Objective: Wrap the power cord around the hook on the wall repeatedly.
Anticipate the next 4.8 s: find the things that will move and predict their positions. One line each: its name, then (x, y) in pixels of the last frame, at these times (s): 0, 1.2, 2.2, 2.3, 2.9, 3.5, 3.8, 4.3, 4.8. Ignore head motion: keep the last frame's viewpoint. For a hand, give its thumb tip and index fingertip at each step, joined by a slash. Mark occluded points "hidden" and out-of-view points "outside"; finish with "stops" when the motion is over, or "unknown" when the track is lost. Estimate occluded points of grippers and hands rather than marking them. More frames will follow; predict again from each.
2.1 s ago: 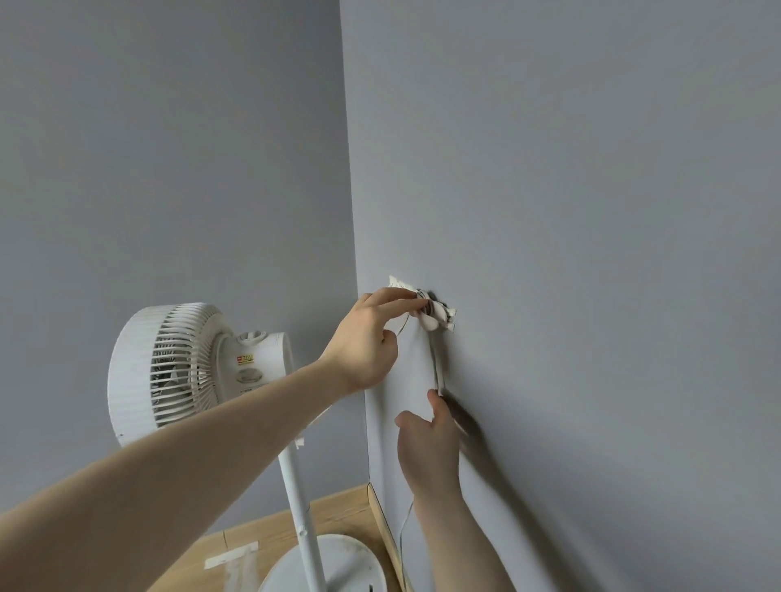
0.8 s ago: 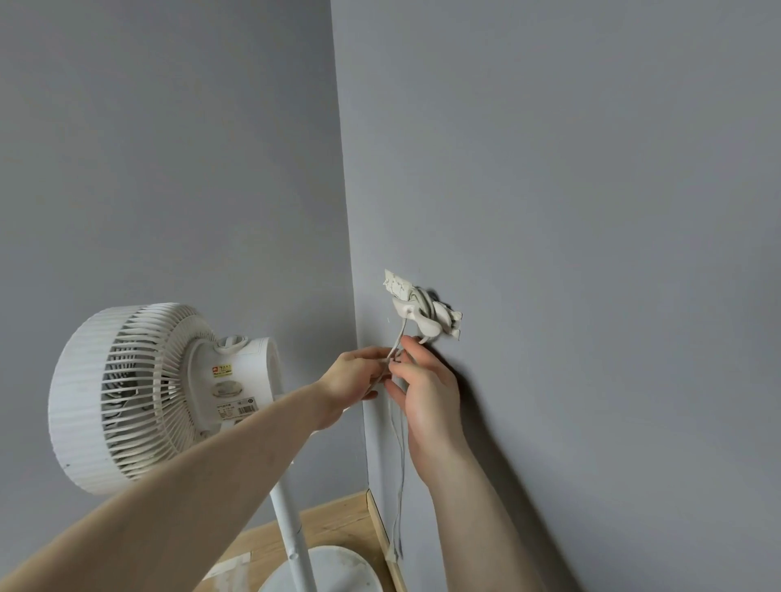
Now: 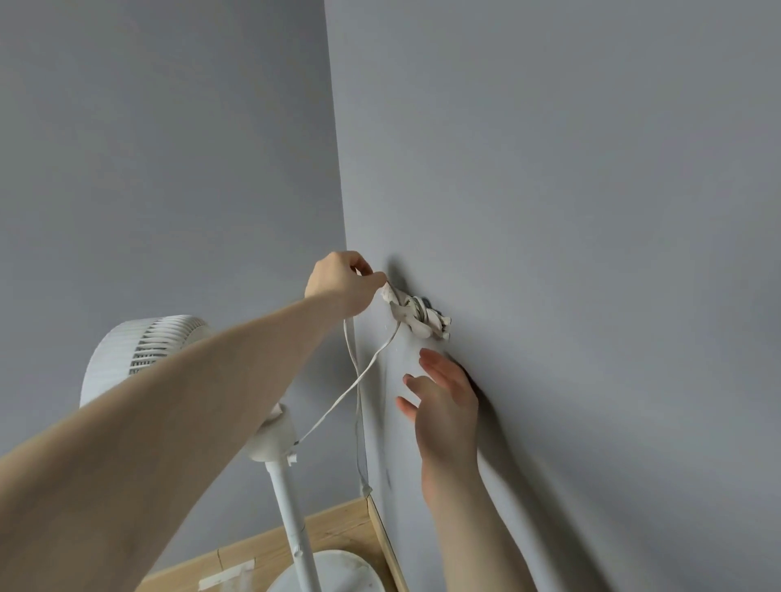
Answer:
white power cord with plug: (390, 293) (409, 247) (461, 338) (464, 343) (446, 359) (429, 358) (424, 355) (409, 351) (414, 309)
left hand: (381, 275)/(370, 281) (398, 189)/(383, 201) (380, 377)/(414, 301) (383, 374)/(422, 304) (374, 371)/(423, 314) (349, 382)/(368, 354) (342, 387)/(371, 383) (357, 389)/(384, 363) (363, 318)/(382, 287)
right hand: (415, 381)/(419, 349) (416, 368)/(431, 323) (480, 424)/(474, 345) (483, 433)/(479, 354) (440, 460)/(445, 400) (397, 408)/(393, 383) (389, 401)/(380, 376) (388, 389)/(372, 366) (406, 391)/(397, 352)

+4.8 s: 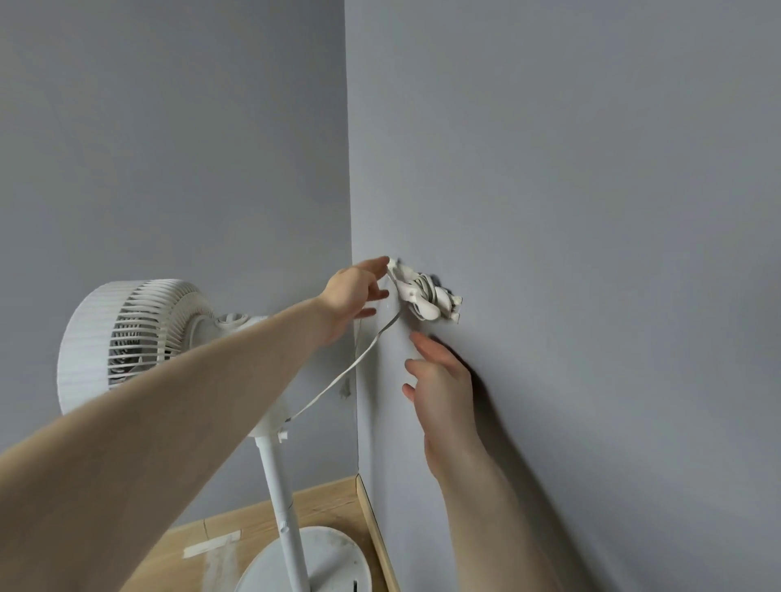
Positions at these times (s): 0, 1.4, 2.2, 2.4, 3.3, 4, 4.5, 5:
white power cord with plug: (421, 288) (405, 262) (467, 319) (462, 328) (427, 289) (434, 334) (423, 330) (418, 288)
left hand: (368, 294)/(389, 262) (397, 238)/(374, 236) (396, 310)/(421, 274) (393, 322)/(425, 279) (371, 351)/(427, 294) (356, 383)/(378, 363) (356, 371)/(383, 354) (353, 278)/(371, 244)
right hand: (410, 373)/(403, 331) (426, 373)/(421, 334) (492, 390)/(493, 343) (454, 421)/(463, 365) (400, 392)/(417, 365) (392, 365)/(406, 345) (391, 365)/(395, 335) (409, 374)/(393, 335)

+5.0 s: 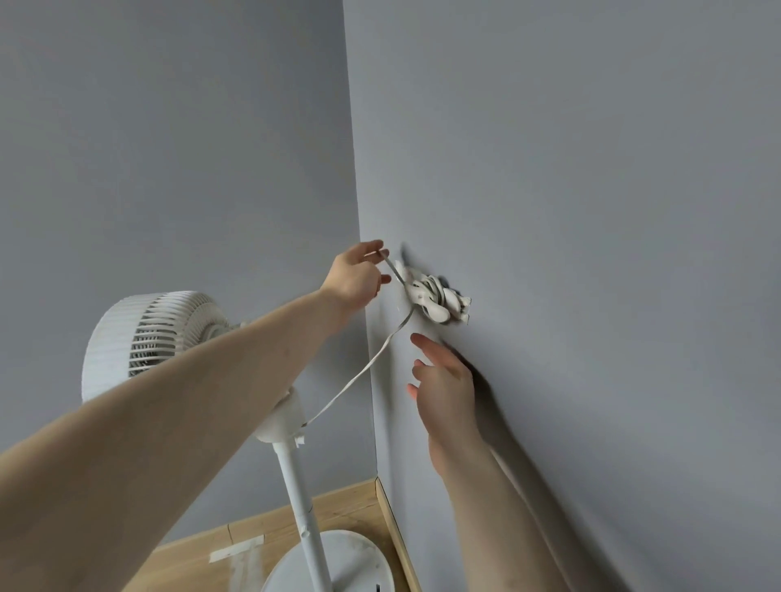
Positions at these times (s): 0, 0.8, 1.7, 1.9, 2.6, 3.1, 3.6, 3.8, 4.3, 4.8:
white power cord with plug: (428, 289) (429, 283) (476, 340) (466, 331) (444, 336) (432, 300) (430, 291) (429, 292) (427, 289) (445, 294)
left hand: (363, 282)/(380, 248) (429, 231)/(409, 251) (410, 326)/(468, 312) (376, 308)/(424, 290) (363, 372)/(390, 365) (380, 381)/(391, 370) (355, 287)/(375, 256) (361, 265)/(382, 229) (393, 250)/(427, 218) (412, 293)/(463, 257)
right hand: (422, 377)/(404, 338) (446, 375)/(439, 344) (453, 439)/(460, 390) (433, 437)/(446, 392) (406, 399)/(405, 376) (395, 372)/(405, 348) (409, 378)/(407, 347) (413, 377)/(409, 339) (422, 383)/(421, 344) (440, 410)/(437, 371)

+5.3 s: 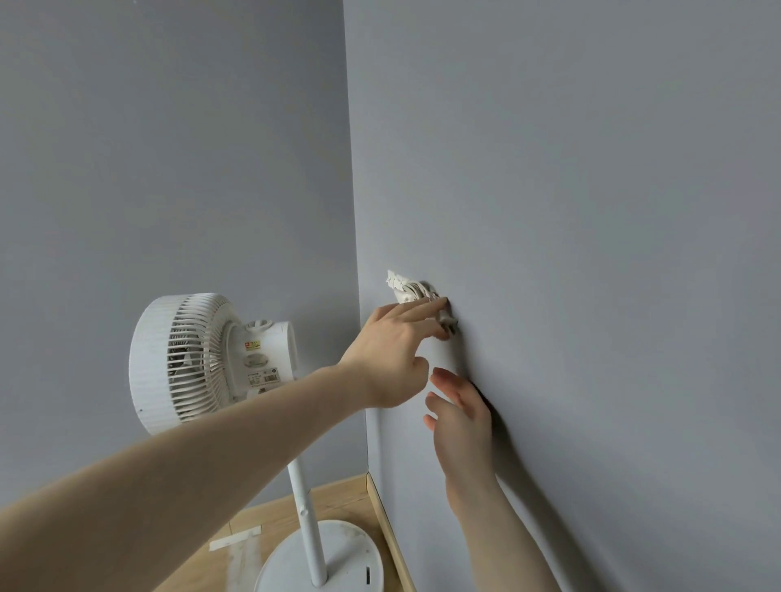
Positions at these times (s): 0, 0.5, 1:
left hand: (409, 358)/(447, 331) (389, 368)/(431, 356) (383, 366)/(428, 322)

